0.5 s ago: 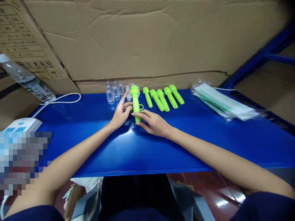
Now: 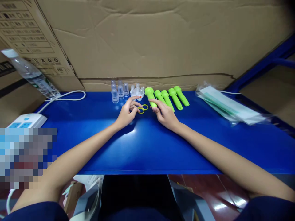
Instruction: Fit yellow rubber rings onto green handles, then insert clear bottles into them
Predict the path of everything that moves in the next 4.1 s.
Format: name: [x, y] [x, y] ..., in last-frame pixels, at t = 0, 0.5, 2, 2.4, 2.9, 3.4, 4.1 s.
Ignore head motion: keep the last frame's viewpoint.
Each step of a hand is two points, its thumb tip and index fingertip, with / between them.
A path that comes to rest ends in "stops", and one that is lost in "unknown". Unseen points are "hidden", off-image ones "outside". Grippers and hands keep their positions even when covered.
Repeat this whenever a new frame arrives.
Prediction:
green plastic handle: [168, 100] [168, 100] [165, 94] [151, 107] [149, 109] [150, 110] [153, 111]
yellow rubber ring: hidden [135, 108] [133, 99] [131, 98] [133, 99] [136, 98] [138, 101]
left hand: [139, 108]/[140, 99] [136, 110]/[141, 107] [135, 100]/[132, 98] [133, 99]/[130, 94] [134, 98]/[133, 95] [143, 108]/[136, 96] [144, 107]/[140, 99]
right hand: [154, 107]/[148, 101] [151, 109]/[145, 103] [164, 100]/[163, 93] [149, 114]/[147, 106] [147, 118]/[144, 110] [145, 120]/[141, 107] [144, 123]/[140, 106]

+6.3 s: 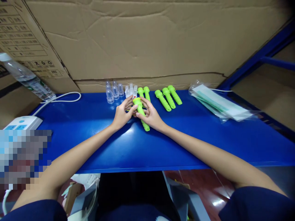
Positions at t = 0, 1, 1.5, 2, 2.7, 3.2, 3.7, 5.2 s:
left hand: [138, 106]/[135, 96] [137, 106]/[137, 95] [137, 106]/[138, 97] [137, 106]/[138, 98] [136, 106]/[137, 98] [136, 105]/[137, 99] [137, 106]/[137, 101] [138, 106]/[138, 103]
right hand: [136, 114]/[138, 95] [136, 113]/[140, 97] [136, 114]/[140, 100] stops

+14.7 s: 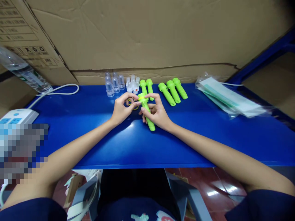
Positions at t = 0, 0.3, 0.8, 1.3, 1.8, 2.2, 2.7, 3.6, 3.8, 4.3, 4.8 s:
right hand: [140, 109]/[145, 99] [139, 110]/[144, 100] [140, 110]/[145, 100] [140, 108]/[143, 99] [139, 109]/[143, 101] [138, 109]/[142, 100] [138, 109]/[143, 102] [138, 111]/[141, 103] [137, 112]/[141, 102] [137, 111]/[139, 100] [141, 104]/[138, 102]

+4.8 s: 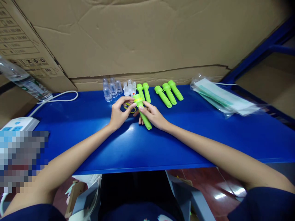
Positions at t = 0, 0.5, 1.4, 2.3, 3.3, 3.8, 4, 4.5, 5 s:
green plastic handle: [143, 112] [143, 113] [143, 112] [144, 108] [145, 108] [145, 107] [145, 107] stops
left hand: [137, 104]/[134, 100] [137, 104]/[135, 102] [137, 105]/[135, 104] [138, 105]/[135, 102] [137, 104]/[136, 100] [139, 106]/[137, 101] [138, 106]/[136, 100] [138, 105]/[137, 99] [128, 104]/[131, 99]
right hand: [138, 107]/[136, 106] [138, 108]/[134, 106] [137, 109]/[136, 100] [139, 108]/[142, 107] [146, 101]/[143, 106] [138, 110]/[146, 105] [140, 107]/[145, 105] [143, 103]/[140, 106] [144, 102]/[141, 106]

